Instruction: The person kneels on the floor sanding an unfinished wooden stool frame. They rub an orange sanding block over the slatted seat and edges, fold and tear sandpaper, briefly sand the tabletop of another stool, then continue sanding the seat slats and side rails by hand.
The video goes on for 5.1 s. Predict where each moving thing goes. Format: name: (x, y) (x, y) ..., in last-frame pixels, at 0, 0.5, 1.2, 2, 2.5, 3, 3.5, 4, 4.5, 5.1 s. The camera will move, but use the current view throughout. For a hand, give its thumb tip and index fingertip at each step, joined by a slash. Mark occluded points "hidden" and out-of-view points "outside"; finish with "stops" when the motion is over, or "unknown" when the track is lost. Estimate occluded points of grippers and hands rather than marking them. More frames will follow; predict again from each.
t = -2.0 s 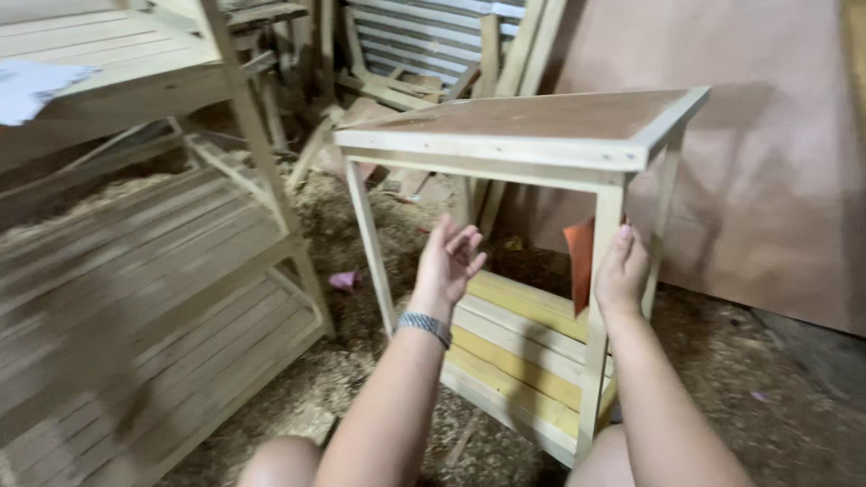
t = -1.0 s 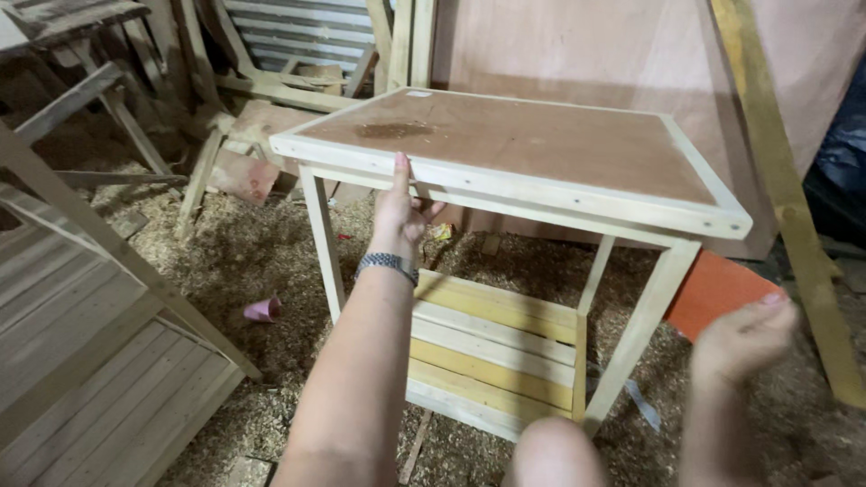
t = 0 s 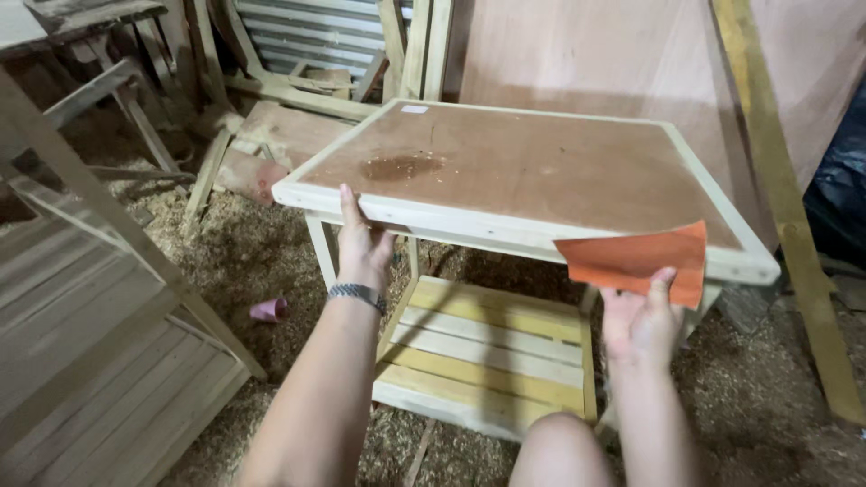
small wooden table with slatted lower shelf: (503, 250) (427, 273) (397, 289) (384, 281) (395, 325) (388, 325) (390, 336) stops
orange sandpaper sheet with white back: (636, 262) (590, 223) (472, 259) (430, 347) (439, 356) (469, 406) (441, 406) (375, 428) (433, 394) (437, 388)
left hand: (340, 189)/(364, 192) (263, 267)/(278, 262) (243, 231)/(273, 235) (250, 358)/(221, 360) (273, 366)/(254, 360) (286, 395)/(273, 388) (291, 402)/(278, 397) stops
right hand: (670, 267)/(672, 237) (619, 223)/(603, 200) (506, 257)/(499, 242) (455, 334)/(446, 327) (452, 344)/(447, 330) (448, 420)/(437, 388) (431, 442)/(420, 403) (375, 460)/(347, 428) (354, 440)/(344, 409) (440, 423)/(412, 385)

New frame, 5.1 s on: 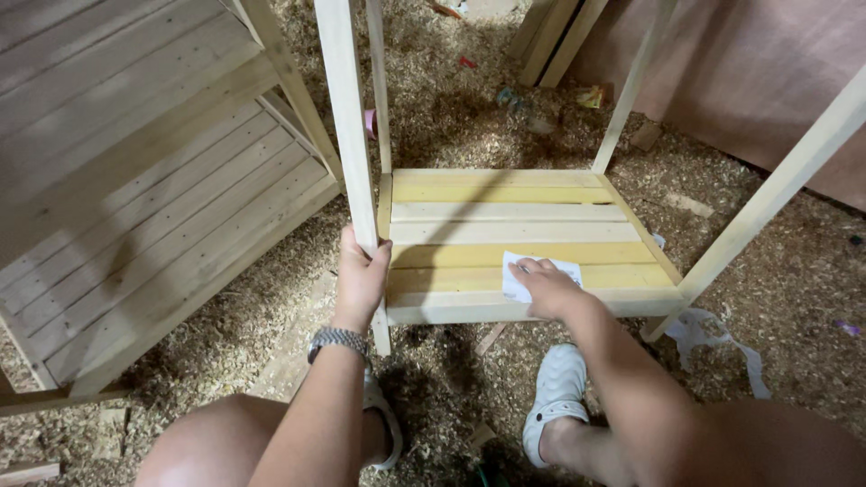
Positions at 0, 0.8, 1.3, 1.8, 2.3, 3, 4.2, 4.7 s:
orange sandpaper sheet with white back: (541, 277) (433, 317) (506, 318) (551, 321) (559, 317) (586, 315) (608, 322) (634, 318)
left hand: (390, 242)/(376, 230) (390, 240)/(377, 225) (389, 244)/(377, 230) (398, 241)/(383, 223) (400, 243)/(376, 216) (392, 252)/(362, 216) (382, 260)/(365, 237) (383, 253)/(371, 233)
right hand: (530, 312)/(509, 262) (428, 339)/(418, 296) (488, 337)/(489, 289) (525, 309)/(533, 279) (534, 337)/(533, 281) (547, 334)/(556, 283) (566, 328)/(583, 286) (590, 325)/(610, 282)

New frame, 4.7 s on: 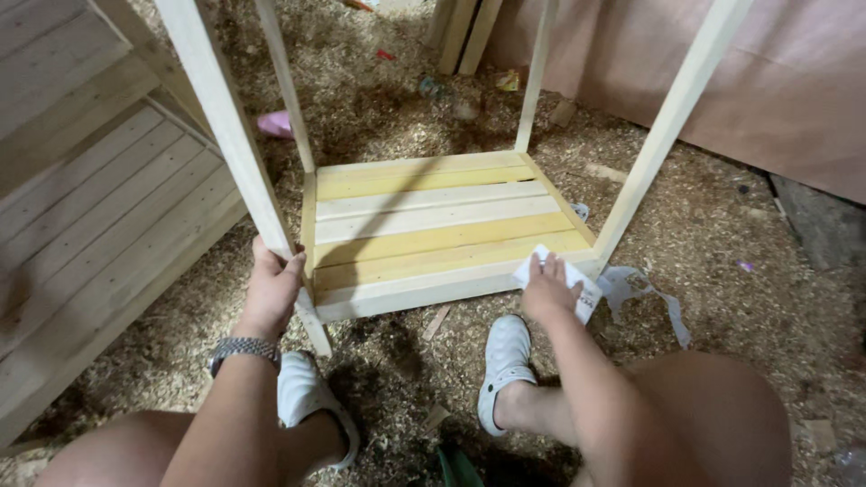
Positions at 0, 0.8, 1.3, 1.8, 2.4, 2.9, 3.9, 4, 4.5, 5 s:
orange sandpaper sheet with white back: (558, 281) (502, 280) (529, 273) (419, 282) (446, 296) (441, 300) (493, 292) (480, 295) (479, 292) (488, 293)
left hand: (305, 251)/(290, 232) (309, 242)/(291, 223) (314, 242)/(300, 224) (316, 237)/(300, 222) (308, 237)/(291, 218) (305, 248)/(287, 228) (306, 248)/(286, 228) (305, 249)/(286, 231) (303, 246)/(284, 230) (303, 253)/(285, 238)
right hand: (521, 294)/(535, 251) (486, 294)/(485, 241) (505, 281)/(511, 238) (410, 301)/(381, 265) (453, 289)/(451, 255) (457, 288)/(461, 254) (497, 282)/(505, 264) (487, 281)/(493, 263) (494, 262)/(494, 246) (508, 268)/(512, 252)

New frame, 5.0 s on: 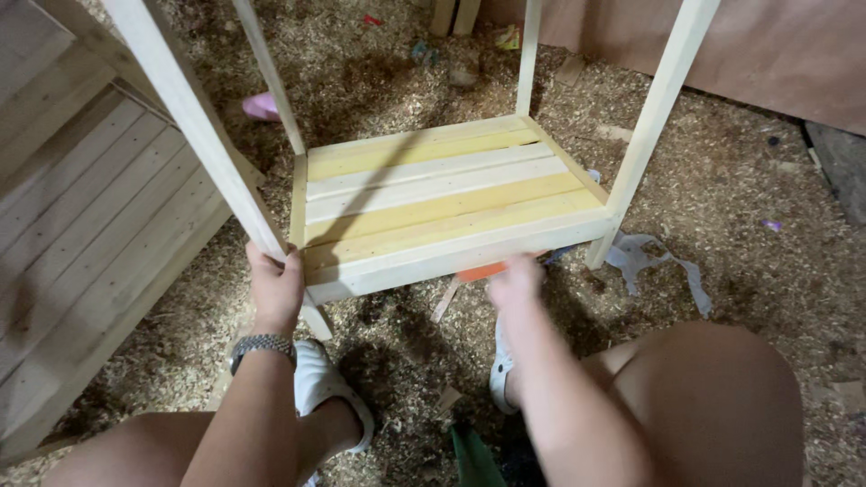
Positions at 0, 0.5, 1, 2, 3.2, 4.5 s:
orange sandpaper sheet with white back: (494, 268) (482, 277) (492, 270) (457, 276) (413, 288) (389, 296)
left hand: (296, 241)/(276, 226) (295, 239)/(273, 220) (300, 250)/(278, 232) (306, 246)/(282, 223) (312, 233)/(301, 224) (317, 246)/(303, 236)
right hand: (514, 241)/(518, 223) (500, 248)/(509, 227) (511, 247)/(522, 219) (468, 252)/(468, 229) (420, 262)/(415, 244) (391, 281)/(394, 262)

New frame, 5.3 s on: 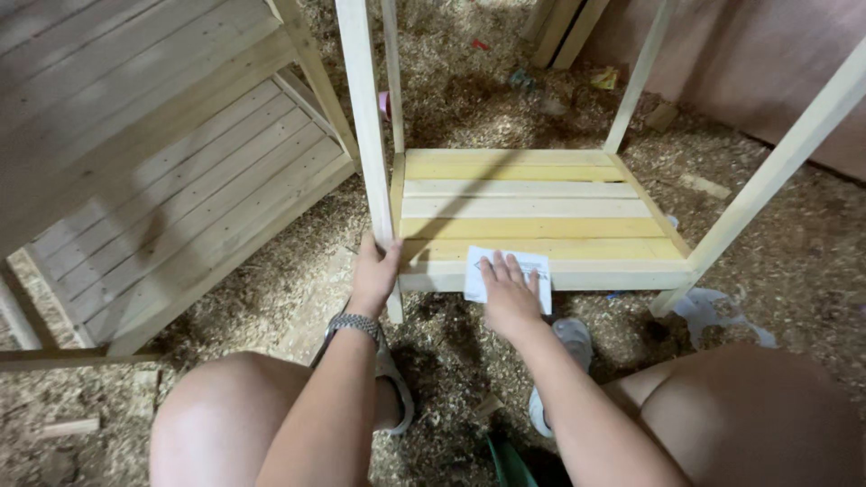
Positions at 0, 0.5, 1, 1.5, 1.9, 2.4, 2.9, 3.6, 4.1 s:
orange sandpaper sheet with white back: (507, 279) (540, 279) (493, 284) (485, 270) (474, 287) (485, 298) (510, 293) (562, 282) (544, 280)
left hand: (402, 231)/(390, 225) (396, 234)/(380, 223) (400, 248)/(382, 248) (413, 244)/(395, 246) (414, 254)/(394, 245) (394, 250)/(383, 245) (381, 242)/(355, 227) (459, 294)/(474, 260) (458, 294)/(473, 259)
right hand: (496, 306)/(483, 257) (518, 297)/(521, 250) (485, 308)/(460, 264) (481, 291)/(451, 253) (465, 312)/(450, 277) (490, 321)/(460, 277) (511, 316)/(494, 270) (546, 314)/(542, 265) (545, 310)/(523, 269)

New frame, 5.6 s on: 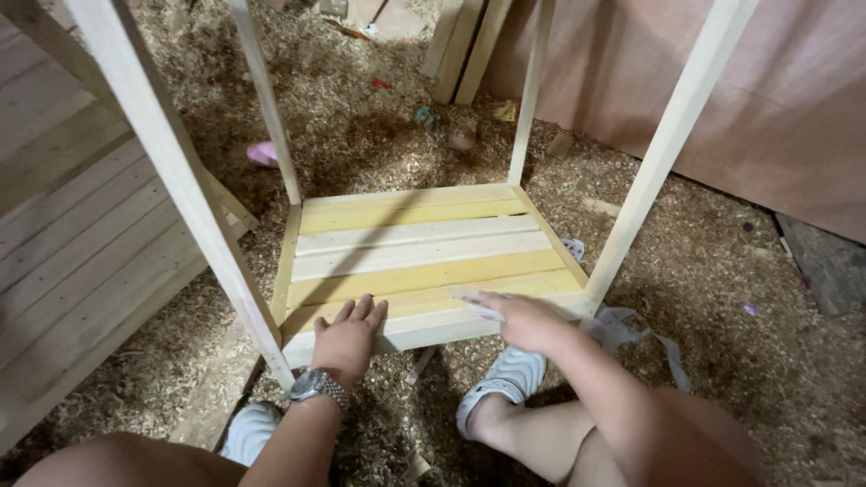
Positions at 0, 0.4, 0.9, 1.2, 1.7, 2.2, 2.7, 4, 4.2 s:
orange sandpaper sheet with white back: (484, 304) (478, 249) (426, 286) (419, 306) (412, 297) (462, 246) (458, 292) (461, 302) (462, 302)
left hand: (367, 344)/(383, 303) (393, 351)/(386, 296) (362, 282)/(373, 289) (375, 287)/(379, 295) (370, 283)/(368, 293) (384, 341)/(390, 288) (361, 338)/(387, 283) (365, 348)/(387, 293) (368, 345)/(387, 292)
right hand: (518, 324)/(490, 294) (499, 268)/(488, 255) (446, 285)/(433, 269) (432, 293)/(422, 280) (431, 308)/(424, 289) (481, 265)/(461, 248) (463, 328)/(446, 279) (456, 352)/(431, 290) (456, 346)/(432, 291)

